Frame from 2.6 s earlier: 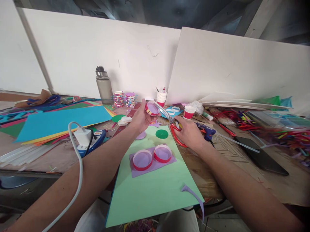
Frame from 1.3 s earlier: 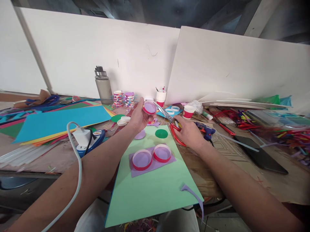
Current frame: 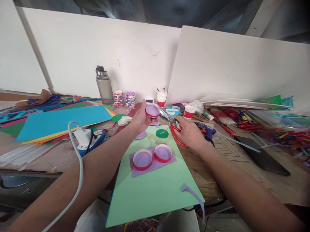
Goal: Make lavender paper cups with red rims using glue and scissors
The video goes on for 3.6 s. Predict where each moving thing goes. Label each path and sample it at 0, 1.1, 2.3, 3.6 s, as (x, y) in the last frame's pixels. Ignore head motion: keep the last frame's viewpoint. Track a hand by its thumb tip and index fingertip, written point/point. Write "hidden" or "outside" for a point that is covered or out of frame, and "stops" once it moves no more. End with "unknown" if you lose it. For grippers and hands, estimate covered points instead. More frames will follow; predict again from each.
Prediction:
left hand: (144, 95)/(156, 106) (147, 95)/(157, 109) (146, 95)/(160, 108) (154, 107)/(155, 99)

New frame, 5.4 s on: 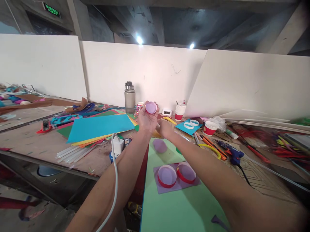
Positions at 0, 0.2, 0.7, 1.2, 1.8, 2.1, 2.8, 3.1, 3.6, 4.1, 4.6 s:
small lavender cup with red rim: (151, 108) (160, 109) (178, 118) (178, 119) hidden hidden hidden hidden hidden hidden hidden
white paper cup bottom: hidden (172, 118) (188, 120) (189, 121) (181, 121) (182, 123) (184, 128) (183, 130) (162, 126) (158, 131) (158, 131)
left hand: (147, 106)/(149, 99) (155, 105)/(156, 101) (177, 117)/(178, 111) (180, 119)/(181, 112) (176, 119)/(178, 116) (177, 120)/(177, 117) (184, 125)/(181, 124) (179, 120)/(177, 125) (148, 108)/(148, 109) (151, 110)/(151, 110) (164, 115)/(164, 115)
right hand: (156, 124)/(157, 122) (170, 120)/(171, 116) (183, 121)/(183, 113) (181, 122)/(182, 114) (186, 119)/(184, 117) (178, 126)/(180, 116) (174, 132)/(175, 116) (175, 133)/(175, 121) (158, 132)/(161, 125) (160, 125)/(162, 121) (175, 136)/(171, 135)

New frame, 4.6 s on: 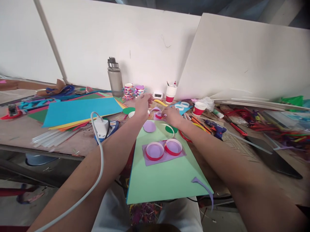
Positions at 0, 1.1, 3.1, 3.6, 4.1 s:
scissors with red and yellow handles: (192, 127) (192, 127) (189, 120) hidden hidden
lavender paper square with one cup ring: (159, 116) (164, 101) (165, 103) (167, 104) (170, 102)
left hand: (151, 96)/(151, 96) (167, 103)/(160, 102) (171, 103)/(165, 101) (176, 104)/(167, 100) (172, 104)/(169, 100)
right hand: (164, 118)/(160, 118) (183, 118)/(182, 116) (176, 124)/(181, 124) unknown

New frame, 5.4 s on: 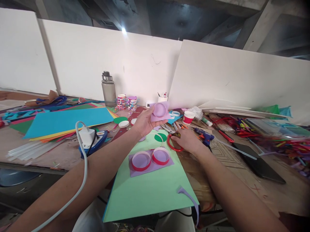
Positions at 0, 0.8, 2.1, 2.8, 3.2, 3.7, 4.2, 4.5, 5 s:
lavender paper square with one cup ring: (159, 111) (153, 111) (156, 121) hidden hidden hidden hidden hidden hidden
lavender sheet with two red rings: (151, 160) (151, 160) (153, 171) (158, 135) (161, 126) (161, 123) (161, 124) (160, 122) (157, 122)
left hand: (155, 105)/(157, 107) (150, 105)/(151, 106) (158, 114)/(156, 117) unknown

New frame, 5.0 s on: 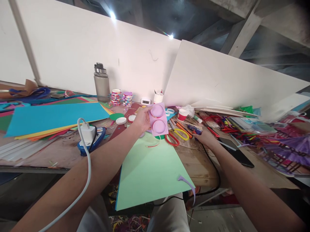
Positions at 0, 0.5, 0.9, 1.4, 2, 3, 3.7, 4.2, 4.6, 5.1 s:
blue hot glue gun: (196, 130) (201, 126) (189, 113) (168, 116) stops
left hand: (155, 107)/(155, 105) (153, 106)/(153, 105) (151, 111)/(148, 110) (148, 110)/(150, 109) (151, 109)/(152, 108) (153, 106)/(154, 106) stops
right hand: (193, 134)/(194, 132) (198, 131)/(199, 130) (183, 121)/(185, 118) (164, 124)/(163, 120) (164, 124)/(164, 118) (165, 124)/(165, 120) stops

